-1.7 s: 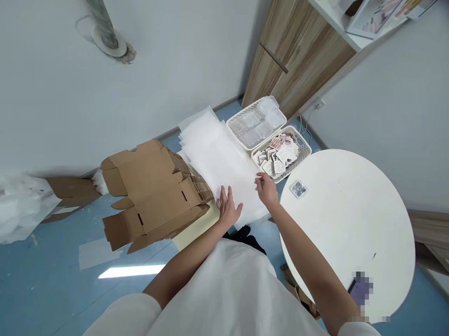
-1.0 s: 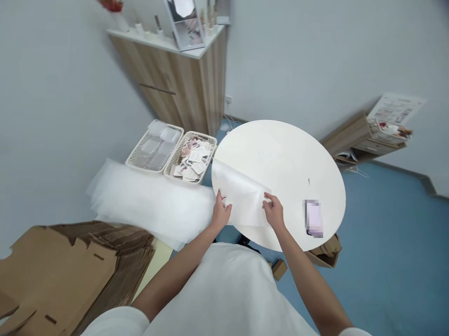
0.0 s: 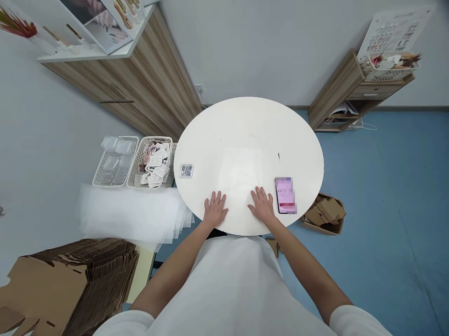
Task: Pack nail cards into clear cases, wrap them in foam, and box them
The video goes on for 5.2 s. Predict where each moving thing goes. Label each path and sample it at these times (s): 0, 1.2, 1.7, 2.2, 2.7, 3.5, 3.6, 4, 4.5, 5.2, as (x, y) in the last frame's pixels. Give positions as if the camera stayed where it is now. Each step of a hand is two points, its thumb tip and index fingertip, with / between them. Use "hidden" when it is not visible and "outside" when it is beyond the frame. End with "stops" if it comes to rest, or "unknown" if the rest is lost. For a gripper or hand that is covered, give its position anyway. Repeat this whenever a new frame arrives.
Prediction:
clear case with nail card: (186, 171) (186, 173) (218, 185) (240, 194) (238, 197) (238, 197) (238, 197) (238, 197) (238, 198) hidden
left hand: (226, 209)/(226, 197) (179, 178)/(182, 174) (209, 190)/(212, 182) (230, 202)/(230, 191) (227, 212)/(230, 209) (226, 205)/(227, 208) (226, 203)/(226, 204) (224, 202)/(227, 196) (231, 211)/(236, 203) (224, 219)/(229, 213)
right hand: (250, 205)/(250, 193) (190, 183)/(193, 172) (224, 201)/(224, 188) (248, 207)/(246, 196) (249, 215)/(247, 213) (248, 215)/(249, 215) (250, 209)/(250, 211) (250, 203)/(250, 206) (239, 212)/(241, 206) (231, 219)/(233, 214)

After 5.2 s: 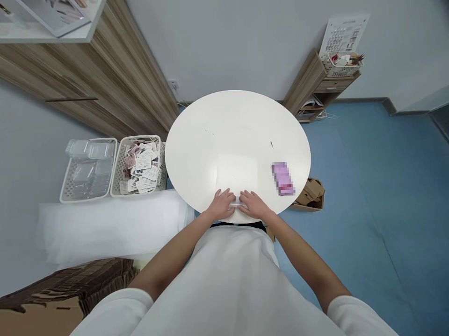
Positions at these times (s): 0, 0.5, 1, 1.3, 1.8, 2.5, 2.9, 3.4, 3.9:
left hand: (233, 209)/(236, 203) (233, 191)/(235, 187) (227, 189)/(231, 176) (232, 201)/(238, 185) (230, 198)/(231, 194) (226, 194)/(230, 186) (231, 194)/(236, 189) (239, 185)/(240, 175) (245, 190)/(246, 177)
right hand: (239, 208)/(240, 203) (242, 191)/(242, 186) (242, 189)/(242, 181) (241, 202)/(240, 192) (240, 198)/(241, 197) (260, 191)/(269, 184) (254, 193)/(266, 187) (252, 170)/(255, 167) (249, 171)/(258, 164)

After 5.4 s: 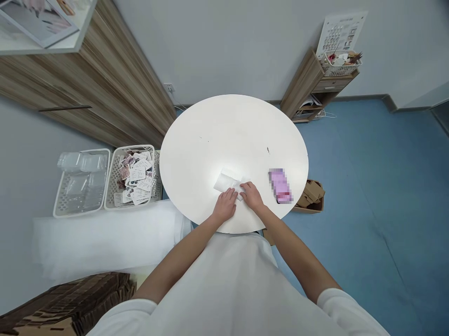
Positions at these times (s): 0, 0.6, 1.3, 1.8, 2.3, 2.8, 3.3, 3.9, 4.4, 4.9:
white foam sheet: (231, 185) (228, 187) (235, 183) (234, 184) (234, 184) (234, 201) (233, 193) (234, 193) (232, 192) (216, 188)
left hand: (234, 205)/(238, 194) (224, 198)/(211, 196) (236, 196)/(237, 195) (238, 206)/(241, 195) (233, 201)/(237, 192) (230, 219)/(236, 210) (231, 194)/(231, 196) (228, 193)/(222, 189) (227, 196)/(224, 194) (211, 196)/(209, 192)
right hand: (242, 193)/(240, 187) (241, 198)/(237, 197) (241, 196)/(236, 197) (241, 191)/(241, 190) (239, 202)/(234, 194) (240, 217)/(234, 213) (239, 193)/(234, 194) (245, 195)/(247, 189) (241, 196)/(240, 191) (223, 194)/(223, 189)

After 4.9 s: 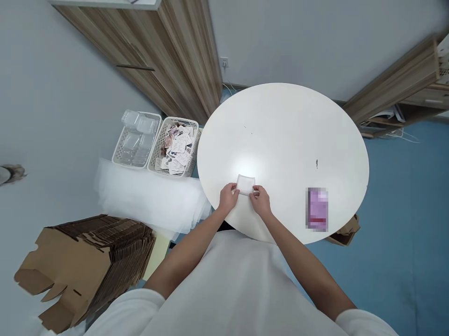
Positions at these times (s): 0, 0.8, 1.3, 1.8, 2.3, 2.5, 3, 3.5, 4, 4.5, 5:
white foam sheet: (246, 185) (214, 156) stops
brown cardboard mailer box: (62, 273) (62, 273) (62, 273) (62, 273) (62, 273) (62, 273) (64, 278) (68, 268) (61, 269) (34, 280) (47, 278)
left hand: (238, 191)/(237, 186) (208, 166)/(206, 158) (209, 168)/(204, 157) (210, 178)/(202, 166) (213, 227)/(212, 217) (191, 249)/(190, 237) (90, 297)/(90, 291) (88, 287)/(101, 283) (72, 301)/(79, 294) (46, 321)/(51, 310) (69, 317)/(73, 307)
right hand: (252, 195)/(252, 189) (218, 166)/(221, 157) (217, 169)/(223, 157) (236, 190)/(239, 182) (240, 215)/(239, 212) (222, 224)/(222, 220) (146, 250)/(137, 240) (81, 258)/(86, 241) (78, 266)/(77, 247) (51, 295)/(66, 260) unknown

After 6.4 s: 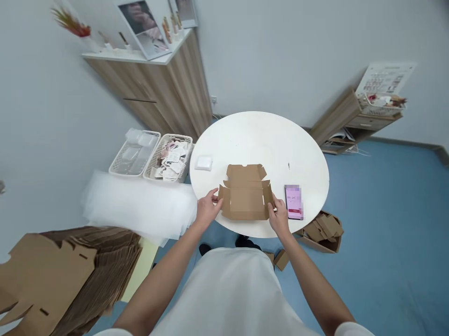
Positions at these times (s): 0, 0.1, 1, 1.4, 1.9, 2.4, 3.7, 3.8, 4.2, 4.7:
brown cardboard mailer box: (246, 193) (253, 190) (251, 184) stops
left hand: (221, 201)/(219, 190) (228, 196)/(225, 185) (236, 212)/(241, 205) (234, 204)/(237, 204) (237, 207)/(241, 195) (239, 208)/(245, 184) (230, 191)/(231, 186) (233, 193)/(233, 187) (235, 193)/(231, 187) (232, 194)/(231, 193)
right hand: (271, 205)/(271, 194) (273, 205)/(275, 194) (263, 186)/(265, 181) (261, 191)/(262, 179) (270, 199)/(259, 190) (266, 195)/(262, 186) (253, 209)/(254, 187) (253, 209)/(254, 187) (253, 210)/(252, 188) (252, 213)/(251, 187)

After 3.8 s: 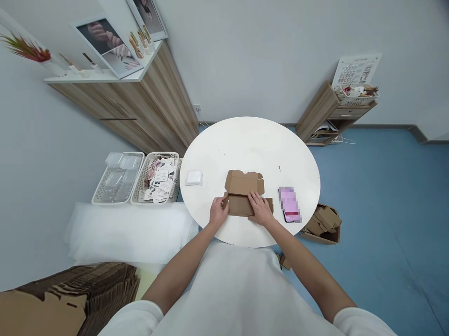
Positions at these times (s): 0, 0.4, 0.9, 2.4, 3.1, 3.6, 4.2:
left hand: (228, 205)/(226, 198) (229, 205)/(225, 199) (227, 206)/(226, 205) (238, 223)/(232, 194) (240, 225)/(235, 195) (239, 219)/(233, 195) (232, 217)/(231, 202)
right hand: (250, 217)/(248, 195) (250, 219)/(246, 196) (249, 222)/(244, 195) (268, 211)/(271, 199) (259, 210)/(261, 202) (261, 211)/(261, 207) (261, 209)/(262, 207)

